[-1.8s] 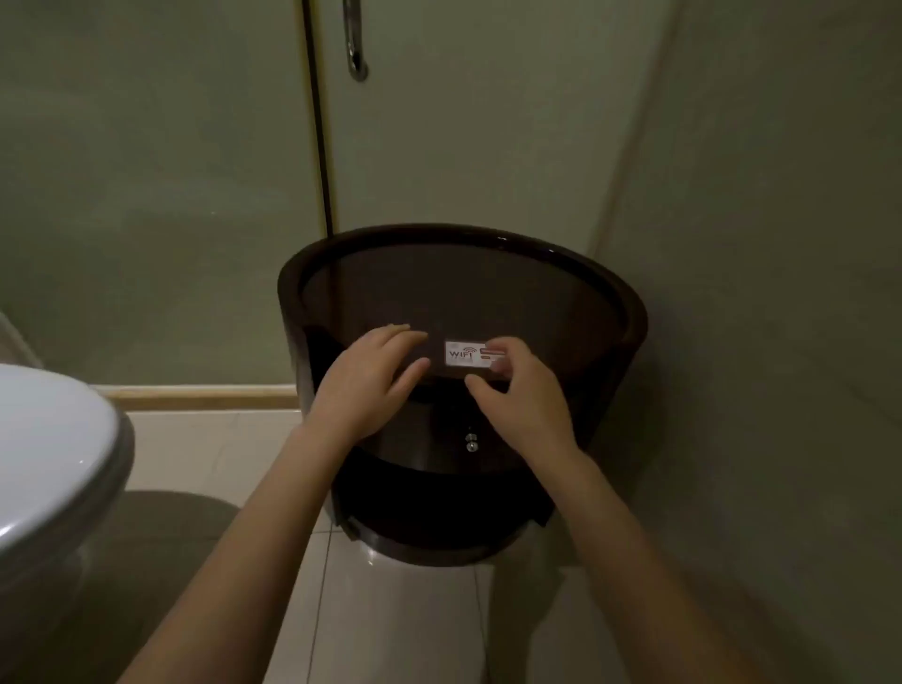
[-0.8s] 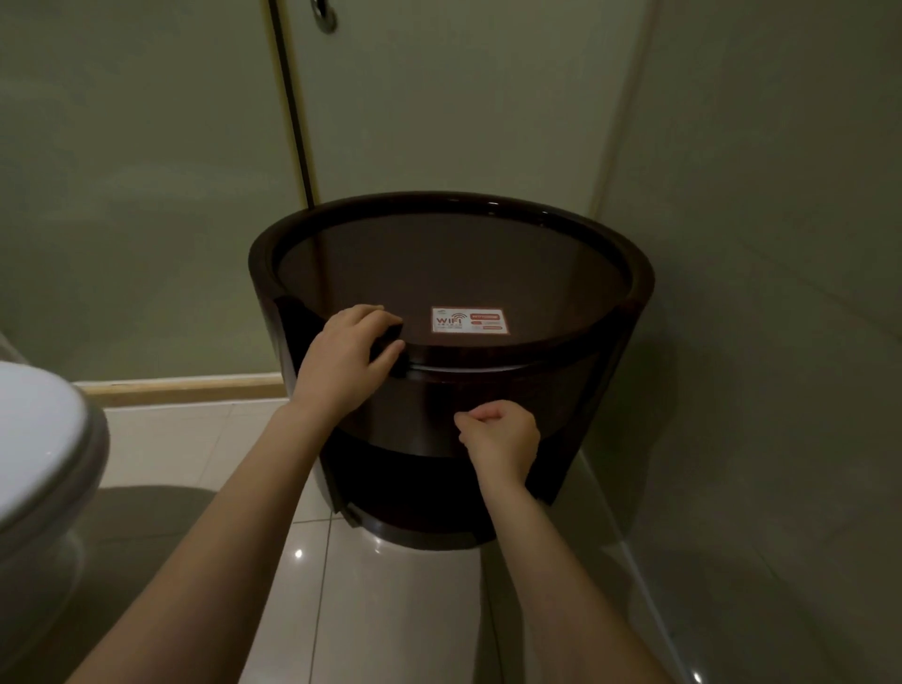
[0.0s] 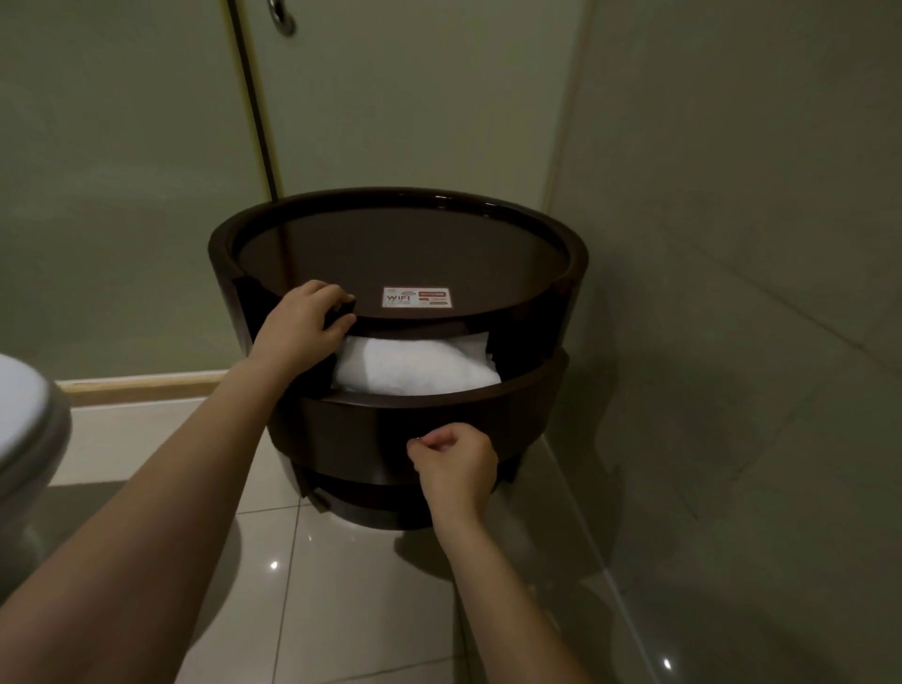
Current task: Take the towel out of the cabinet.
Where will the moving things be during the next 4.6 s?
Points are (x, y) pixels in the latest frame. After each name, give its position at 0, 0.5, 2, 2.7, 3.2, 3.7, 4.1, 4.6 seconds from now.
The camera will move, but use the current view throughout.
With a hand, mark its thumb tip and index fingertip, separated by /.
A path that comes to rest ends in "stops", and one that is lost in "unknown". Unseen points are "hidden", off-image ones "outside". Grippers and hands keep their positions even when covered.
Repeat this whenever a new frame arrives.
dark wooden drawer with metal knob: (406, 437) (411, 455) (422, 481) stops
white hand towel: (416, 365) (416, 365) (415, 393) (415, 372) (419, 362) (427, 281) (432, 184) (432, 207)
folded white towels: hidden hidden hidden (418, 442) (419, 437) (421, 367) (424, 285) (429, 285)
left hand: (351, 316)/(349, 298) (350, 314)/(346, 297) (389, 367)/(353, 367) (382, 329)/(369, 373) (363, 311)/(371, 352) (356, 206)/(351, 259) (356, 109)/(360, 154) (392, 193)/(385, 192)
right hand: (409, 439)/(417, 442) (412, 469)/(419, 473) (429, 381)/(476, 387) (437, 345)/(427, 352) unknown

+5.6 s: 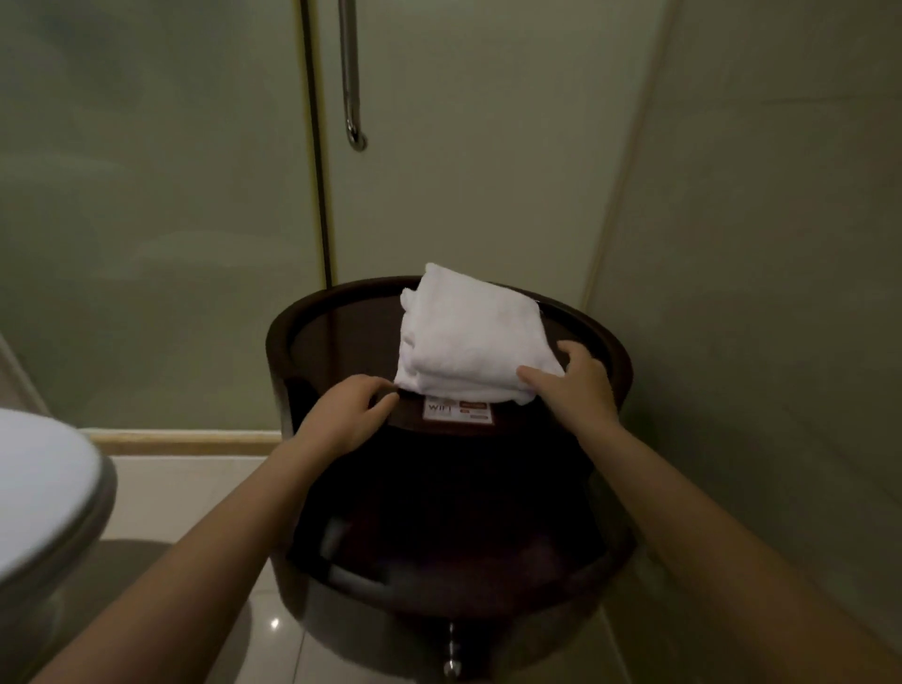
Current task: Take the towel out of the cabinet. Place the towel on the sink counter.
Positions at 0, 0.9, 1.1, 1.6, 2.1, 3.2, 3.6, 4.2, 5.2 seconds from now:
dark wooden drawer with metal knob: (451, 592) (439, 577) (435, 548) (433, 514) (444, 497) (444, 497) (444, 497) (444, 497) hidden
white hand towel: (475, 330) (479, 330) (479, 330) (479, 330) (479, 330) (479, 325) (472, 293) (445, 195) hidden
folded white towels: (465, 386) (466, 383) (466, 383) (466, 383) (466, 383) (468, 394) (459, 372) (437, 307) outside
left hand: (396, 391)/(397, 392) (391, 408)/(391, 392) (391, 407)/(393, 390) (393, 405)/(393, 387) (395, 390)/(394, 400) (448, 295)/(447, 310) (436, 259)/(436, 279) (394, 154)/(408, 185) unknown
right hand: (517, 364)/(555, 341) (419, 580)/(423, 547) (420, 544)/(431, 503) (426, 497)/(441, 430) (417, 465)/(438, 420) (508, 304)/(497, 325) (508, 272)/(490, 286) (490, 164)/(475, 197) unknown

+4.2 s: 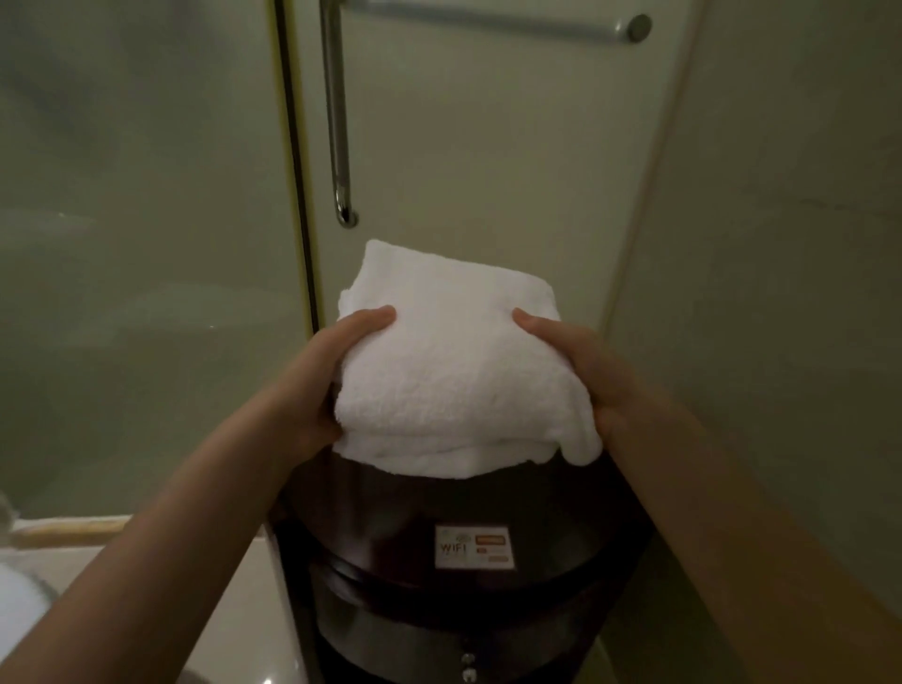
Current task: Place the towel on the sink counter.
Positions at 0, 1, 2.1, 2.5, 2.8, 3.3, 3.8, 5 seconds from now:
white hand towel: (458, 353) hidden hidden outside outside hidden hidden hidden
folded white towels: (448, 454) outside outside outside outside outside hidden hidden

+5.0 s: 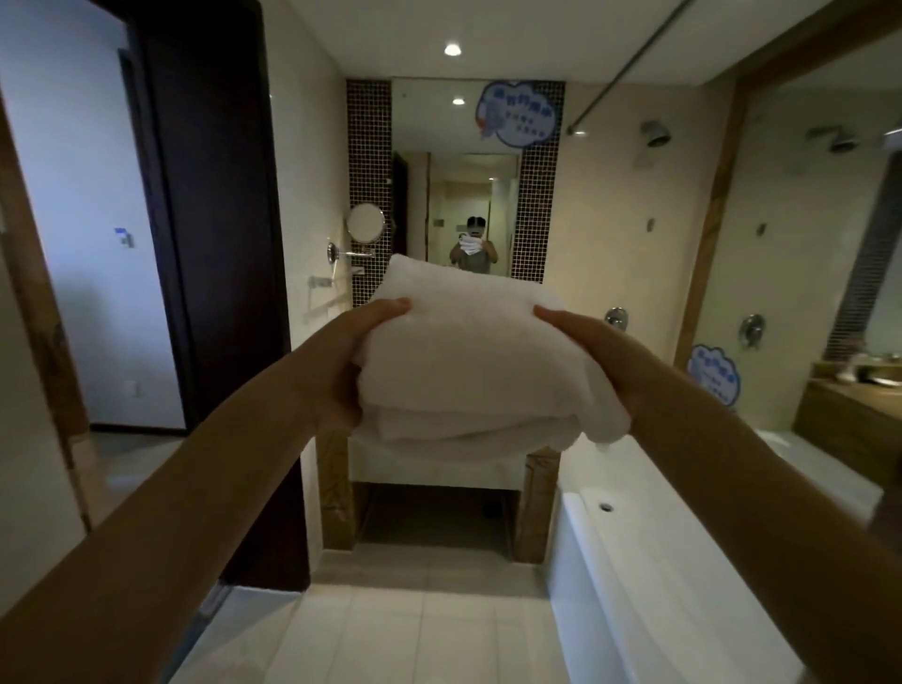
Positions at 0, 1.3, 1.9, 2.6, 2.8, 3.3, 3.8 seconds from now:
white hand towel: (479, 353) (443, 329) (466, 290) (448, 282) (449, 279) (461, 270) (473, 267)
folded white towels: (468, 434) (430, 390) (460, 339) (442, 316) (442, 312) (456, 297) (469, 291)
left hand: (415, 308)/(425, 329) (392, 291)/(400, 305) (427, 265)/(434, 277) (421, 260)/(431, 270) (422, 258)/(431, 268) (440, 254)/(445, 262) (456, 256)/(459, 263)
right hand: (546, 315)/(513, 338) (491, 305)/(469, 317) (502, 275)/(488, 286) (473, 274)/(463, 283) (470, 271)/(462, 279) (480, 262)/(471, 269) (490, 260)/(483, 267)

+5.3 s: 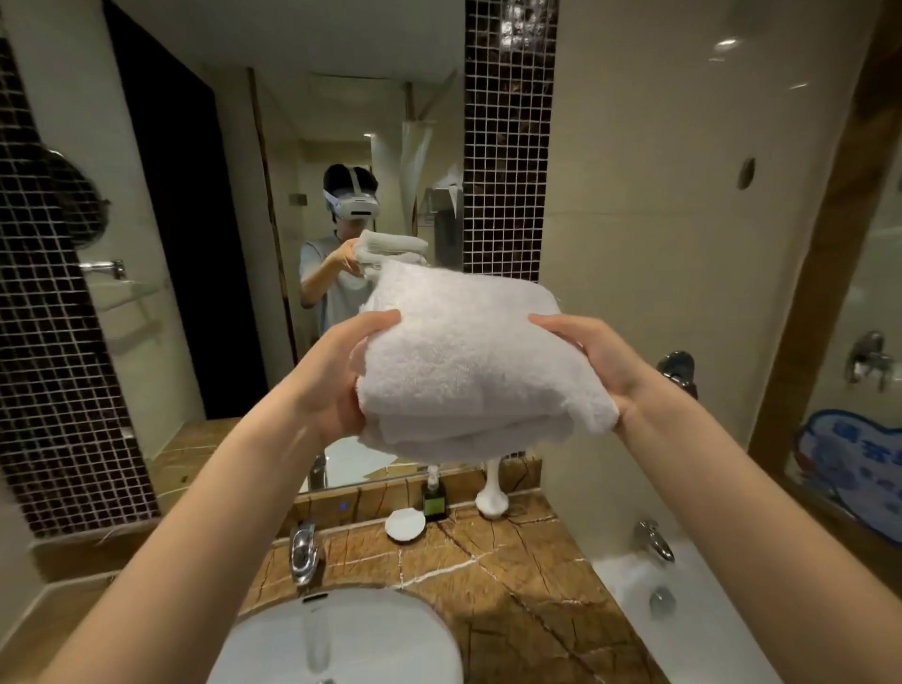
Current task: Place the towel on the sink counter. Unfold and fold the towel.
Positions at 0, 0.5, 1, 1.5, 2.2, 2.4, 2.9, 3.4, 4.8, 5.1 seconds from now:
white hand towel: (472, 353) (471, 341) (502, 388) (515, 468) (516, 551) (517, 561) (515, 562) (522, 551) (518, 493) (460, 539)
folded white towels: (465, 437) (455, 397) (487, 441) hidden hidden hidden hidden hidden (515, 581) (515, 581)
left hand: (404, 322)/(422, 328) (418, 320)/(434, 331) (454, 377)/(466, 382) (476, 471)/(474, 462) (483, 552)/(476, 542) (482, 559)/(475, 548) (480, 560)/(464, 551) (496, 569)/(492, 559) (495, 497)/(493, 495) (429, 525)/(426, 525)
right hand: (526, 325)/(497, 336) (512, 325)/(493, 333) (538, 384)/(524, 387) (551, 471)/(538, 467) (540, 553)/(539, 548) (540, 565)/(537, 559) (538, 562)/(542, 550) (482, 526)/(519, 524) (560, 454)/(547, 444) (520, 491)/(508, 472)

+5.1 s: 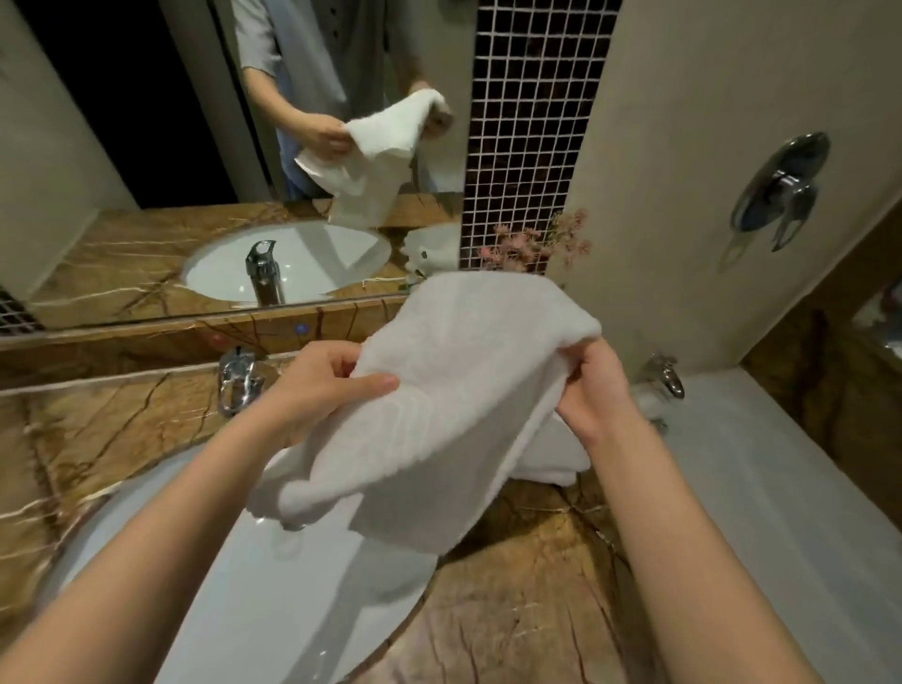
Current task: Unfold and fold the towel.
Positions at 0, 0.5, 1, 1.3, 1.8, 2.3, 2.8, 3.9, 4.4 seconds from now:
white hand towel: (451, 402) (290, 622) outside outside outside outside outside outside outside
left hand: (400, 384)/(398, 380) (191, 624)/(161, 629) outside outside outside outside outside outside/(443, 632) outside/(451, 623)
right hand: (552, 335)/(537, 305) (484, 581)/(404, 547) outside outside outside/(403, 625) outside/(324, 666) (334, 669)/(329, 616) (485, 638)/(486, 586) (533, 632)/(532, 569)

